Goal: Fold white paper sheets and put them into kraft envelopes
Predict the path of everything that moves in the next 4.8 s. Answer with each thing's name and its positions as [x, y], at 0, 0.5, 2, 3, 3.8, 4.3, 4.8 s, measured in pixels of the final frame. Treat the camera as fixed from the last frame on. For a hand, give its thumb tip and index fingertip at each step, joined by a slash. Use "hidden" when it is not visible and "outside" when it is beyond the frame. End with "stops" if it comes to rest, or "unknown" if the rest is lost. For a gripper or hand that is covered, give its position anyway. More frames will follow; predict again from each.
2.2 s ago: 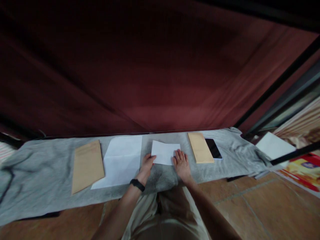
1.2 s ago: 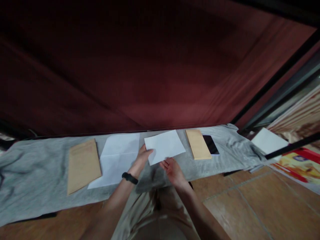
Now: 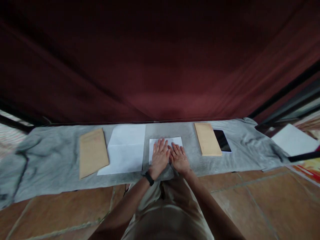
left hand: [168, 151]/[167, 142] [161, 152]/[158, 142] [169, 150]/[166, 141] [164, 151]/[162, 142] [165, 152]/[162, 143] [168, 162]/[168, 152] [166, 164]/[167, 153]
right hand: [170, 156]/[168, 148] [170, 154]/[168, 146] [176, 151]/[178, 142] [171, 148]/[171, 141] [178, 151]/[179, 143] stops

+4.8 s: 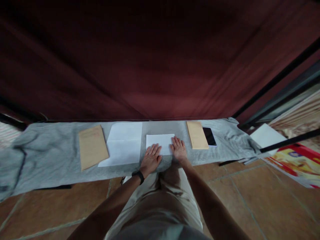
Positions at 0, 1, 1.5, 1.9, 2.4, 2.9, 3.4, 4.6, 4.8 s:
folded white paper sheet: [161, 145] [162, 145] [161, 145] [161, 144] [164, 142] [161, 130] [161, 142] [164, 142] [164, 142]
left hand: [160, 156]/[162, 147] [162, 149]/[163, 141] [156, 146]/[155, 138] [156, 147]/[153, 139] [162, 150]/[159, 139] [156, 135]/[161, 130] [164, 146]/[165, 148] [163, 152]/[163, 145] [165, 144]/[166, 137]
right hand: [172, 146]/[173, 139] [164, 148]/[163, 141] [168, 148]/[169, 140] [176, 145]/[177, 142] [177, 141]/[176, 144] [183, 133]/[180, 132] [175, 143]/[176, 141] [179, 147]/[179, 141] [169, 144]/[168, 138]

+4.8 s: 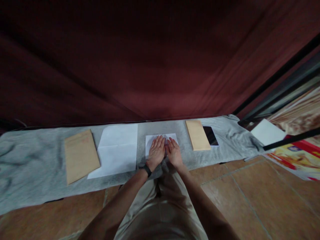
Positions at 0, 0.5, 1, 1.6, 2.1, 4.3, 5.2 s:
left hand: [164, 147]/[164, 140] [159, 148]/[158, 140] [159, 148]/[157, 140] [163, 147]/[161, 139] [155, 155]/[152, 145] [156, 157]/[152, 147] [161, 154]/[156, 145]
right hand: [168, 147]/[167, 141] [164, 145]/[166, 139] [168, 145]/[169, 138] [170, 145]/[172, 138] [170, 145]/[172, 138] [191, 171]/[193, 181] [180, 150]/[177, 147]

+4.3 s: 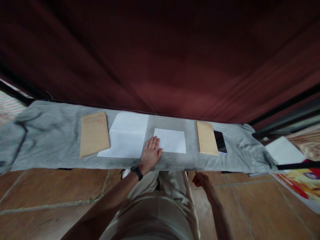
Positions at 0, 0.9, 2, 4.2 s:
left hand: [161, 150]/[159, 140] [167, 149]/[163, 139] [171, 143]/[170, 135] [164, 138]/[165, 134]
right hand: [195, 171]/[195, 181] [187, 149]/[184, 145] [184, 145]/[184, 146] [181, 157]/[180, 160]

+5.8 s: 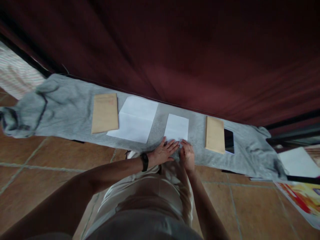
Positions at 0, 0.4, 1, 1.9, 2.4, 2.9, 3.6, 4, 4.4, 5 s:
left hand: [173, 159]/[179, 148] [172, 160]/[178, 149] [166, 140]/[165, 130] [158, 150]/[166, 144] [164, 135]/[163, 137] [164, 130]/[163, 131] [165, 125]/[163, 126] [166, 125]/[164, 125] [165, 125]/[163, 123] [173, 132]/[174, 124]
right hand: [182, 149]/[179, 143] [183, 150]/[180, 144] [183, 150]/[180, 143] [183, 150]/[179, 147] [185, 142]/[183, 143] [185, 135]/[185, 134] [185, 130]/[186, 129] [185, 130]/[185, 128] [175, 131]/[177, 125] [176, 133]/[177, 126]

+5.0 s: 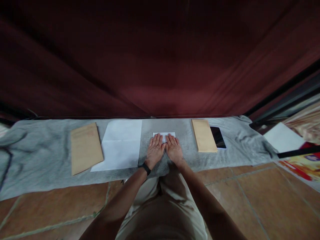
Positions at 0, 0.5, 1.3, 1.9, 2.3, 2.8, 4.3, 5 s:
left hand: [164, 145]/[163, 137] [162, 147]/[162, 136] [161, 151]/[158, 141] [163, 142]/[163, 134] [161, 143]/[159, 134] [161, 143]/[159, 134] [163, 147]/[163, 138] [162, 146]/[160, 137]
right hand: [167, 145]/[166, 137] [160, 142]/[159, 135] [166, 143]/[167, 135] [166, 143]/[166, 135] [166, 143]/[167, 135] [164, 143]/[164, 137] [168, 144]/[170, 136] [166, 145]/[165, 138]

